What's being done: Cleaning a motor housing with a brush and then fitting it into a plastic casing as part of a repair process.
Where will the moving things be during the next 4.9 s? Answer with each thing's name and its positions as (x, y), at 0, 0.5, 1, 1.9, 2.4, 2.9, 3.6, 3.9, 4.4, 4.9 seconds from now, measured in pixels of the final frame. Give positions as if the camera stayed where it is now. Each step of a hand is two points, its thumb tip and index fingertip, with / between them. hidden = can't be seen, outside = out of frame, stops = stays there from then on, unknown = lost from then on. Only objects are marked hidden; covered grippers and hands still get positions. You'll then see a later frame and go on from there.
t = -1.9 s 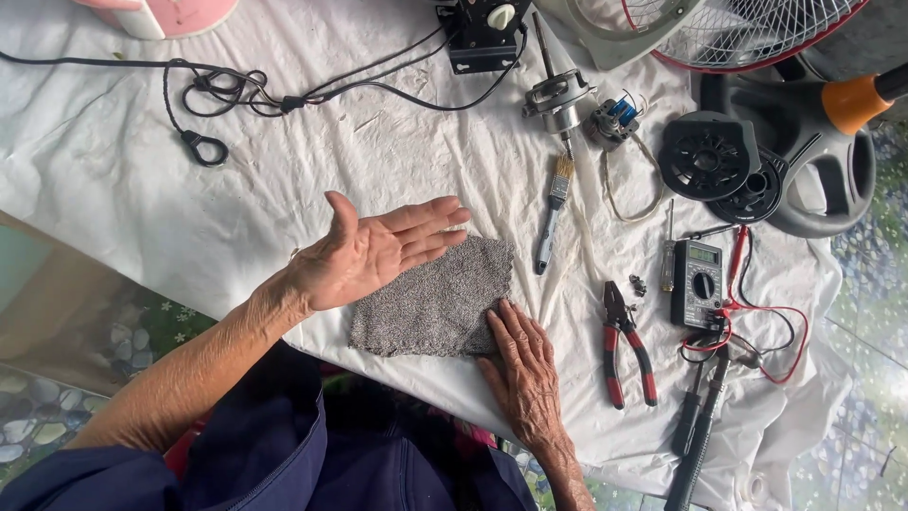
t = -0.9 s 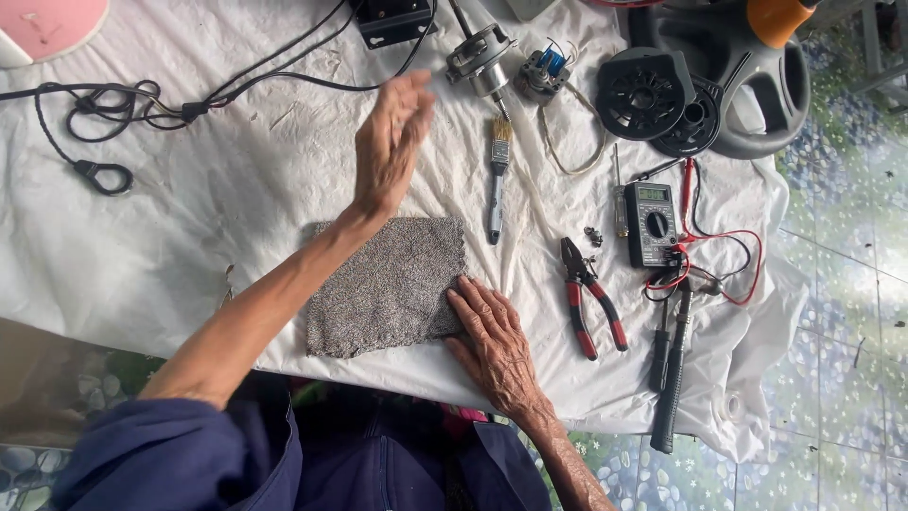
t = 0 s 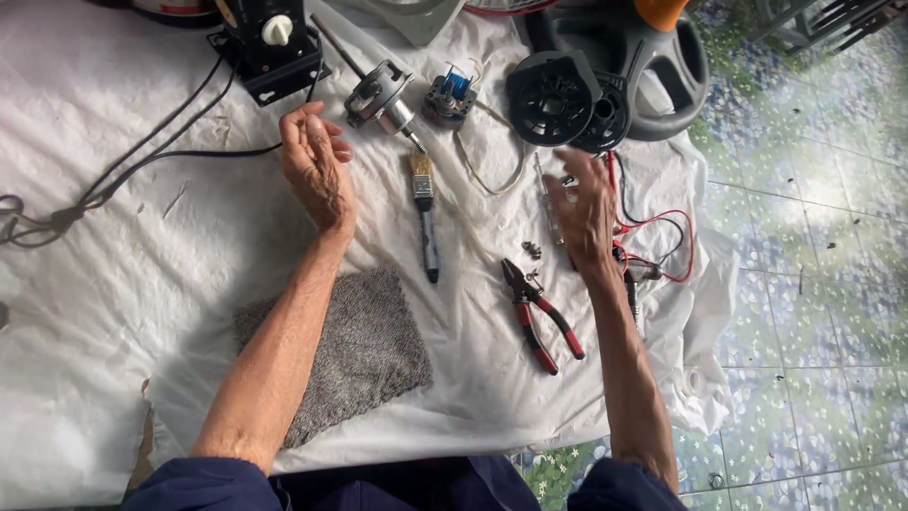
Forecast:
black spoked motor cover: (550, 98) (543, 97) (544, 99) (558, 87) (431, 142) (426, 141) (427, 138) (427, 140) (431, 172) (419, 171)
glossy black slotted motor cover: (606, 118) (606, 118) (606, 118) (606, 118) (606, 118) (606, 118) (597, 118) (654, 86) (452, 131) (442, 135)
left hand: (308, 121)/(320, 109) (309, 120)/(321, 110) (340, 118)/(362, 135) (414, 161)/(420, 151) (396, 151)/(404, 132) (395, 148)/(399, 137) (391, 153)/(401, 138) (392, 151)/(403, 138) (407, 156)/(409, 135) (399, 154)/(398, 140)
right hand: (545, 176)/(555, 153) (543, 128)/(574, 94) (557, 125)/(575, 102) (595, 95)/(601, 83) (554, 102)/(556, 96) (572, 111)/(590, 102) (614, 138)/(629, 138) (679, 105)/(685, 105) (485, 127)/(486, 112) (569, 108)/(582, 109)

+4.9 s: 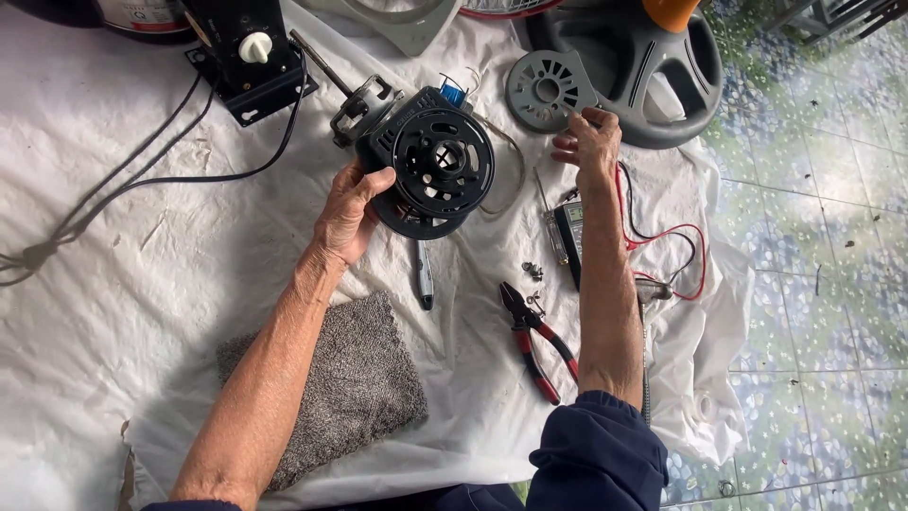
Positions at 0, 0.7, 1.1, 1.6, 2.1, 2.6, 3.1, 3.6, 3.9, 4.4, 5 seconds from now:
black spoked motor cover: (414, 192) (408, 201) (402, 203) (374, 163) (363, 163) (354, 154) (359, 156) (359, 156) (359, 158) (353, 163) (351, 164)
glossy black slotted motor cover: (438, 153) (436, 164) (437, 174) (506, 188) (504, 203) stops
black-handled paintbrush: (423, 267) (423, 267) (423, 267) (423, 267) (423, 267) (403, 273) (412, 280) stops
red and black pliers: (533, 335) (533, 335) (533, 335) (533, 335) (533, 335) (533, 335) (533, 335) (531, 322) (528, 325) (652, 344) (655, 343)
left hand: (393, 173)/(392, 157) (398, 177)/(396, 159) (392, 175)/(394, 168) (326, 150)/(351, 138) (312, 149)/(339, 138) (303, 146)/(328, 134) (307, 143)/(331, 141) (314, 145)/(334, 131) (316, 145)/(332, 132) (313, 151)/(327, 142) (312, 157)/(325, 145)
right hand: (574, 112)/(588, 112) (553, 111)/(560, 98) (450, 201)/(455, 157) (508, 208)/(521, 172) (461, 223)/(449, 210) (407, 288)/(396, 270) (480, 315)/(488, 290) (547, 336)/(552, 311) (536, 331)/(539, 311) (670, 349)/(667, 335) (708, 370)/(712, 360)

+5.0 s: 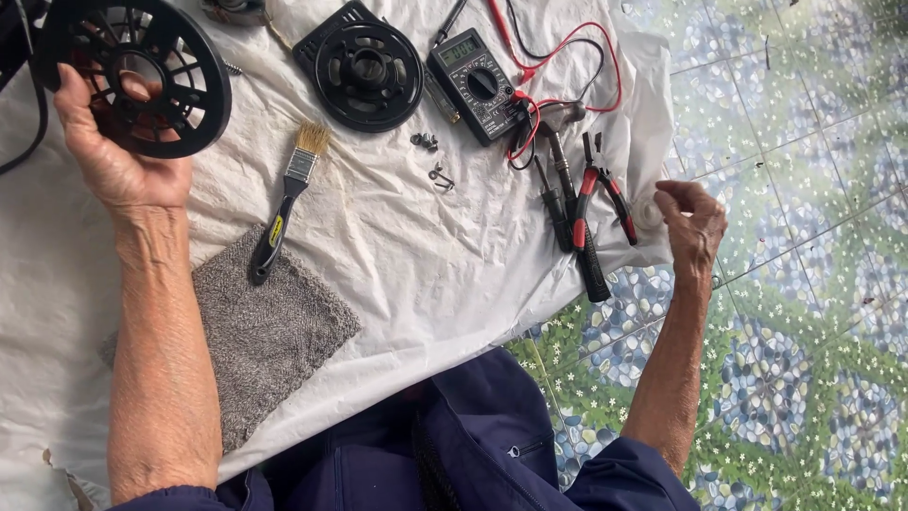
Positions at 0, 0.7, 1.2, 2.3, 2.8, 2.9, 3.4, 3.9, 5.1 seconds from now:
small translucent white tape roll: (648, 216) (642, 164) (527, 51) (535, 38) stops
left hand: (68, 80)/(87, 57) (73, 79)/(90, 67) (67, 72)/(84, 49) (85, 99)/(102, 85) (84, 105)/(99, 82) (83, 105)/(94, 86) (81, 102)/(90, 83) (77, 94)/(92, 75) (56, 80)/(83, 65)
right hand: (660, 196)/(664, 184) (614, 176)/(641, 147) (515, 66)/(528, 41) (668, 223)/(694, 209) (682, 224)/(696, 221) (692, 224)/(701, 225) (717, 217)/(724, 222) (692, 235)/(689, 239) (605, 205)/(621, 196)

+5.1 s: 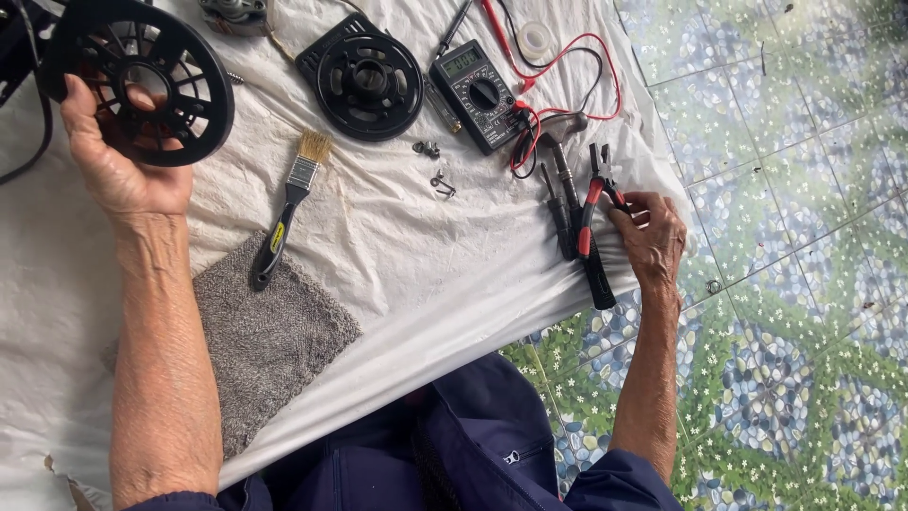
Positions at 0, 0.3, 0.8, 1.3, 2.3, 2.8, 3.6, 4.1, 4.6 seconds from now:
black spoked motor cover: (142, 82) (140, 82) (148, 70) (153, 68) (209, 83) (208, 88) (218, 85) (218, 87) (207, 88)
black-handled paintbrush: (291, 206) (291, 206) (291, 206) (291, 206) (323, 159) (314, 171) (308, 174) stops
red and black pliers: (600, 196) (629, 195) (611, 224) stops
left hand: (71, 87)/(98, 73) (74, 82)/(88, 65) (72, 71)/(107, 40) (75, 77)/(102, 46) (139, 66)/(170, 60) (140, 69)/(166, 74) (150, 61)/(176, 69) (148, 67)/(174, 70) (139, 66)/(166, 72)
right hand: (608, 211)/(624, 202) (637, 214)/(646, 203) (611, 169)/(617, 149) (381, 111)/(368, 96) (307, 118)/(313, 117) (304, 138)/(306, 143) (293, 142)/(304, 148) stops

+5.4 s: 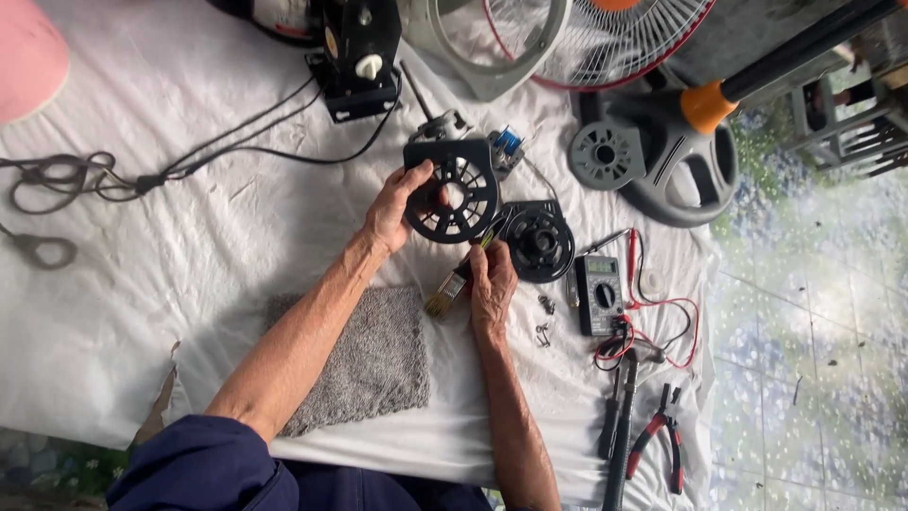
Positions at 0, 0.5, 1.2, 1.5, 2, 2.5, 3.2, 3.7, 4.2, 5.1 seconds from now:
black spoked motor cover: (451, 192) (449, 188) (453, 188) (450, 191) (450, 192) (454, 197) (456, 199) stops
black-handled paintbrush: (465, 268) (461, 265) (465, 270) (462, 272) (463, 270) (528, 242) (505, 208) (507, 208) (511, 213) (510, 216)
left hand: (426, 163)/(435, 176) (426, 157)/(431, 167) (423, 149)/(440, 174) (423, 153)/(441, 178) (421, 153)/(442, 170) (427, 164)/(439, 182) (432, 170)/(444, 173) (438, 175)/(447, 175) (438, 181)/(453, 193) (445, 192)/(450, 194)
right hand: (473, 245)/(474, 253) (473, 241)/(472, 247) (475, 243)/(474, 244) (471, 246)/(470, 251) (473, 246)/(472, 250) (543, 230)/(544, 232) (507, 212)/(505, 207) (516, 204)/(508, 201) (519, 205)/(512, 206) (512, 217)/(506, 213)

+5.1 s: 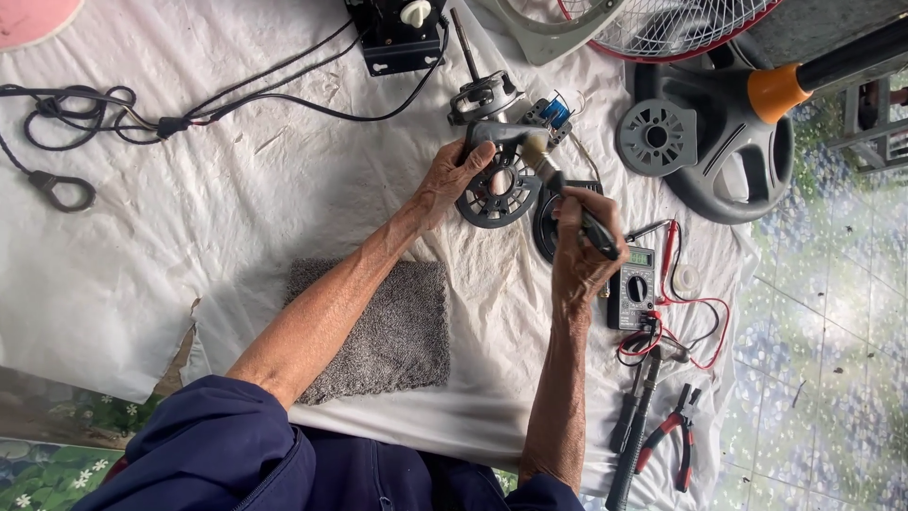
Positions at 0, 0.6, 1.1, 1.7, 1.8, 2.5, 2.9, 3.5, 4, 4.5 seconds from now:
black-handled paintbrush: (567, 196) (558, 200) (562, 201) (563, 218) (556, 221) (533, 221) (526, 220) stops
left hand: (492, 161)/(494, 164) (498, 143)/(492, 144) (496, 150)/(494, 148) (487, 137)/(485, 142) (488, 135)/(484, 138) (491, 142)/(485, 164) stops
right hand: (570, 198)/(563, 192) (559, 202)/(553, 196) (568, 203)/(559, 198) (573, 216)/(562, 211) (564, 219)/(553, 215) (512, 235)/(517, 219) (504, 237)/(507, 221) stops

